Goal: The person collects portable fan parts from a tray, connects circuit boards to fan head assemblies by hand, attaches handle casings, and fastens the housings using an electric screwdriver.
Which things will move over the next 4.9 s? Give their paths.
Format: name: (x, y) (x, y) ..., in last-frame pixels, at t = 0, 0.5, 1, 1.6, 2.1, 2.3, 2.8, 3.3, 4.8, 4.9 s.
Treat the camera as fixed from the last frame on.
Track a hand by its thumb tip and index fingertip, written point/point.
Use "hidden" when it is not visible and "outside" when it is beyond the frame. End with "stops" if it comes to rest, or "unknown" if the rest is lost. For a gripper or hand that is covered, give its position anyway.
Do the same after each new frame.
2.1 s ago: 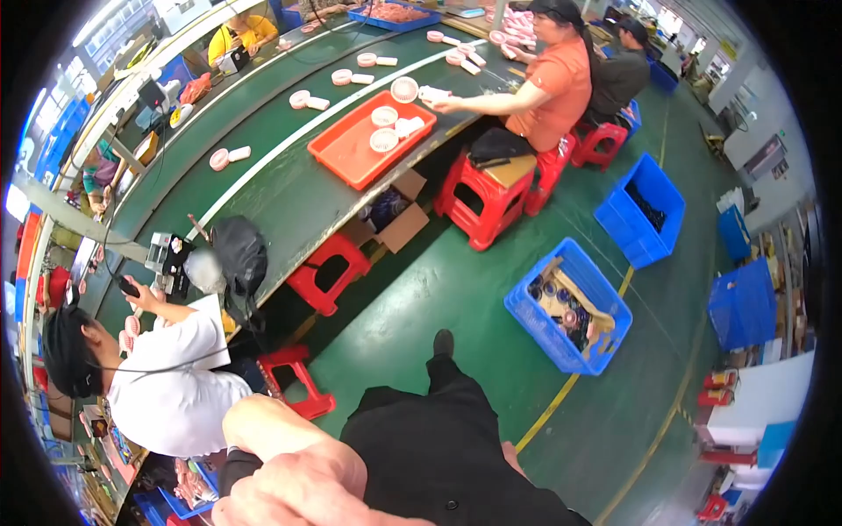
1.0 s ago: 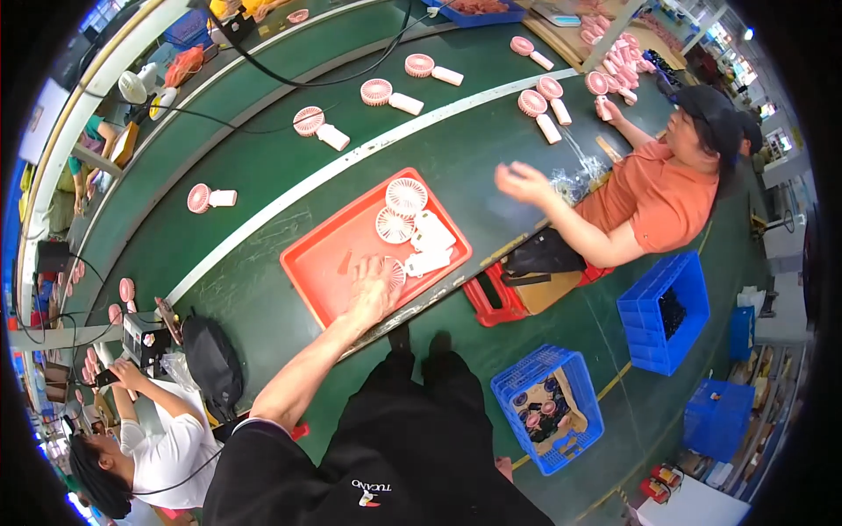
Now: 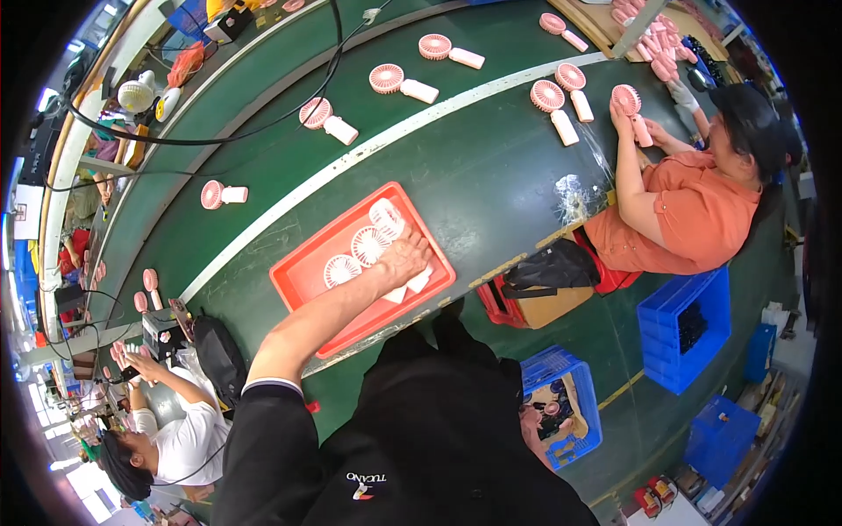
bunch of pink handheld fans: (378, 250) (374, 269) (361, 262) (330, 291) (331, 287) (326, 283) (320, 302) (324, 296) (362, 303) (358, 303)
black pouch with cable: hidden hidden (506, 380) (498, 361) (500, 361) (501, 363) (496, 367) hidden (492, 373) (495, 368)
left hand: (415, 261)/(422, 245) (398, 290)/(413, 266) (392, 280)/(409, 261) (360, 306)/(372, 294) (369, 311)/(381, 289) (368, 310)/(381, 287) (366, 314)/(378, 286) (360, 324)/(374, 302) (358, 330)/(371, 274) (361, 327)/(371, 275)
right hand: (510, 414)/(512, 415) (494, 419)/(496, 418) (492, 407)/(498, 410) (496, 389)/(496, 395) (498, 386)/(497, 389) (499, 386)/(497, 390) (491, 394)/(493, 399) (512, 389)/(512, 389) (492, 393)/(487, 397) (493, 390)/(490, 395)

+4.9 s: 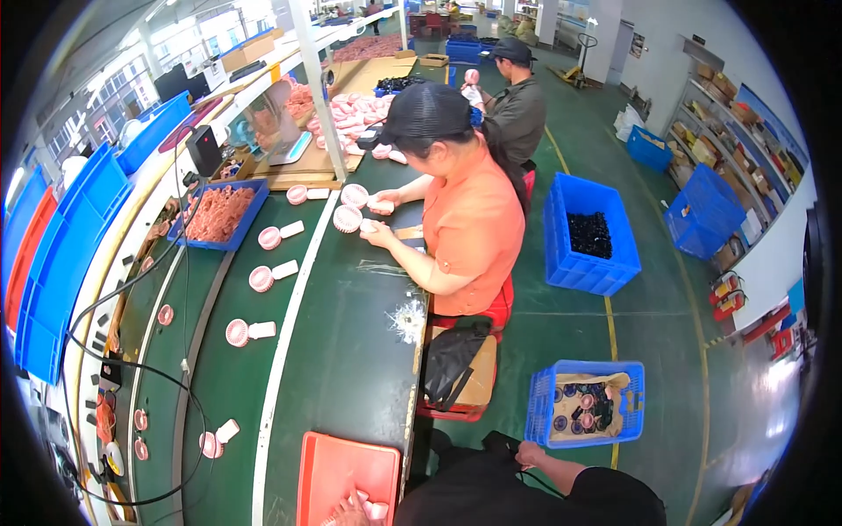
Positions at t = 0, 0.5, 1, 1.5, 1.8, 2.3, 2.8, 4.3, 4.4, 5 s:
bunch of pink handheld fans: (364, 510) (345, 516) (325, 513) (325, 513) (324, 515) (325, 518) (331, 513) outside outside outside
black pouch with cable: (501, 447) (503, 441) (500, 442) (505, 442) (505, 439) (511, 441) (506, 436) (546, 458) (549, 454) (528, 447)
left hand: (382, 521)/(351, 488) (373, 510)/(342, 486) (362, 495)/(325, 472) (359, 500)/(322, 475) (361, 500)/(321, 476) (361, 501)/(323, 476) (352, 500)/(303, 474) outside outside outside
right hand: (518, 458)/(521, 462) (518, 450)/(520, 454) (519, 450)/(522, 452) (522, 452)/(525, 454) (522, 449)/(525, 452) (528, 450)/(530, 452) (523, 447)/(527, 449) (562, 451)/(566, 449) (562, 448)/(568, 444) (548, 434)/(549, 429)

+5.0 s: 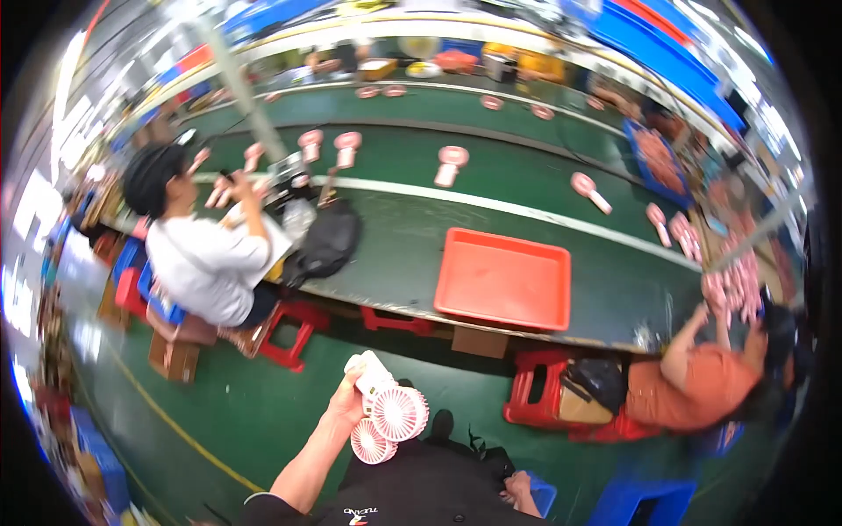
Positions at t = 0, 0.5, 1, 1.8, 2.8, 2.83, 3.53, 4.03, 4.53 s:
bunch of pink handheld fans: (387, 410) (284, 465) (208, 473) (136, 462) (89, 393) (87, 388) (88, 337) (95, 299) (100, 265)
black pouch with cable: (495, 463) (444, 461) (334, 417) (211, 378) (146, 367) (144, 364) (114, 323) (138, 289) (157, 290)
left hand: (363, 367)/(375, 365) (246, 443)/(254, 435) (179, 473)/(192, 464) (122, 473)/(128, 464) (77, 390)/(84, 387) (76, 384)/(83, 382) (82, 325)/(87, 325) (91, 286)/(97, 287) (98, 250)/(102, 255)
right hand: (507, 480)/(510, 482) (449, 443)/(457, 443) (370, 415)/(378, 411) (231, 370)/(236, 372) (161, 376)/(165, 377) (158, 374)/(162, 376) (127, 331)/(127, 332) (149, 294)/(148, 295) (162, 305)/(162, 308)

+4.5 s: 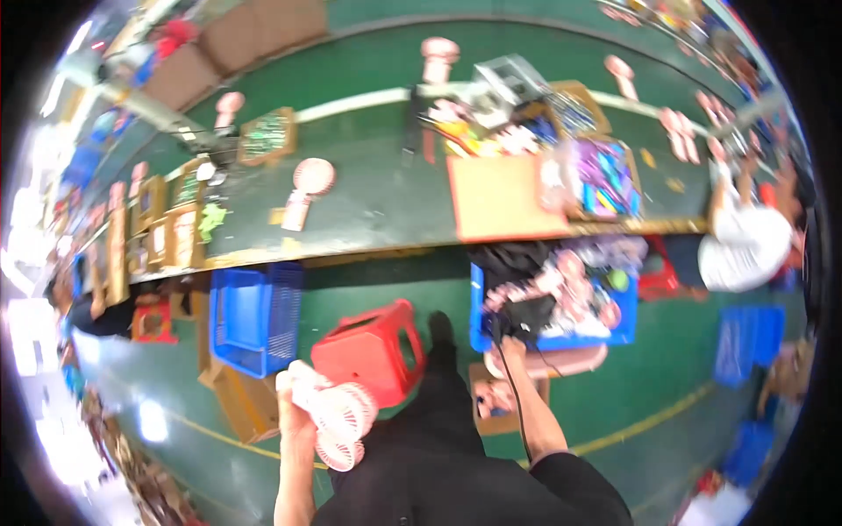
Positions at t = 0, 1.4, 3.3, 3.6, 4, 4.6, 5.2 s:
bunch of pink handheld fans: (334, 413) (251, 276) (251, 265) (253, 268) (252, 269) (275, 176) (265, 184)
pink fan head with circuit board: (313, 176) (313, 176) (313, 176) (313, 176) (303, 186) (348, 181) (349, 179)
pink handle casing with green battery: (296, 212) (296, 212) (296, 212) (296, 212) (290, 221) (324, 213) (326, 214)
black pouch with cable: (524, 320) (441, 282) stops
left hand: (278, 386)/(297, 385) (221, 250)/(248, 249) (216, 252)/(239, 243) (221, 252)/(243, 242) (231, 239)/(244, 237) (310, 160)/(310, 154) (297, 168)/(286, 138)
right hand: (494, 340)/(498, 344) (401, 336)/(396, 333) (361, 301)/(359, 294) (306, 244)/(296, 232) (319, 204)/(300, 178) (360, 206)/(348, 172) (364, 208)/(348, 170)

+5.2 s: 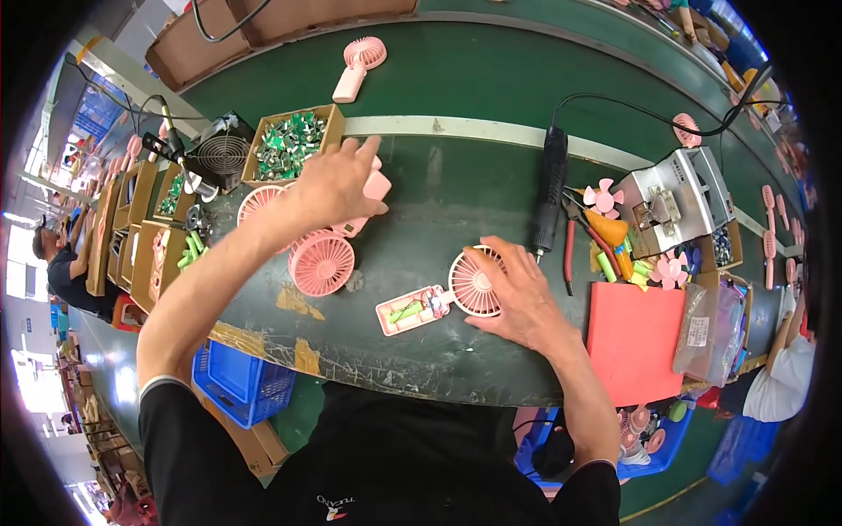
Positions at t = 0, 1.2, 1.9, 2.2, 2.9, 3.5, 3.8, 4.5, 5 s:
pink fan head with circuit board: (479, 280) (457, 256) (451, 259) (452, 259) (455, 256) (457, 265) (450, 251) (437, 260) (433, 266)
pink handle casing with green battery: (412, 310) (411, 318) (422, 331) (423, 333) (429, 339) (435, 338) (422, 334) (431, 354) (454, 373)
left hand: (380, 212)/(373, 151) (430, 289)/(440, 305) (428, 297)/(443, 309) (432, 300)/(444, 311) (423, 324)/(445, 299) (432, 328)/(449, 304) (419, 322)/(432, 296) (435, 325)/(436, 303) (437, 340)/(442, 316)
right hand: (478, 320)/(474, 253) (457, 275)/(463, 218) (446, 274)/(449, 227) (446, 278)/(449, 231) (442, 325)/(435, 308) (451, 323)/(455, 315) (455, 313)/(460, 312) (451, 335)/(458, 322) (449, 346)/(456, 334)

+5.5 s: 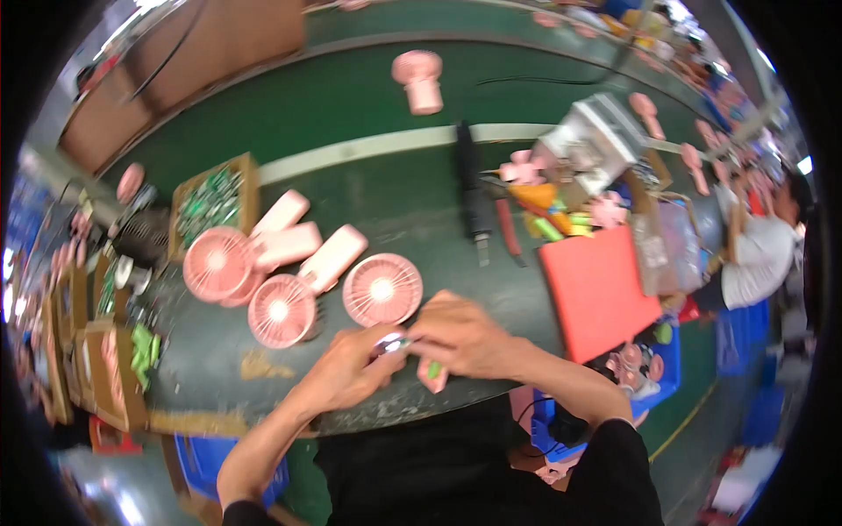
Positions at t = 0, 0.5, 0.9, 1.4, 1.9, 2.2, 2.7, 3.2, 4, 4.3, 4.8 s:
bunch of pink handheld fans: (264, 274) (264, 274) (264, 274) (264, 274) (264, 274) (264, 274) (264, 274) (264, 274) (268, 273) (292, 281) (318, 274)
pink fan head with circuit board: (383, 291) (385, 320) (414, 335) (407, 354) (395, 393) (403, 411) (415, 394) (397, 379) (243, 440) (208, 399) (204, 367)
pink handle casing with green battery: (434, 371) (445, 408) (465, 420) (466, 429) (467, 439) (479, 452) (487, 461) (555, 394) (545, 234) stops
left hand: (401, 357)/(404, 348) (386, 384)/(380, 391) (403, 393)/(394, 395) (424, 401)/(412, 402) (409, 416)/(405, 425) (411, 434)/(410, 434) (415, 440)/(417, 447) (413, 409)/(414, 415) (221, 430)/(236, 428) (194, 387)/(206, 376) (191, 361)/(192, 345)
right hand: (416, 351)/(414, 340) (405, 380)/(401, 373) (426, 393)/(445, 389) (447, 399)/(436, 394) (433, 419)/(448, 417) (444, 436)/(459, 431) (449, 444)/(443, 434) (559, 374)/(556, 364) (290, 270)/(269, 235) (322, 263)/(289, 238) (367, 232)/(326, 202)

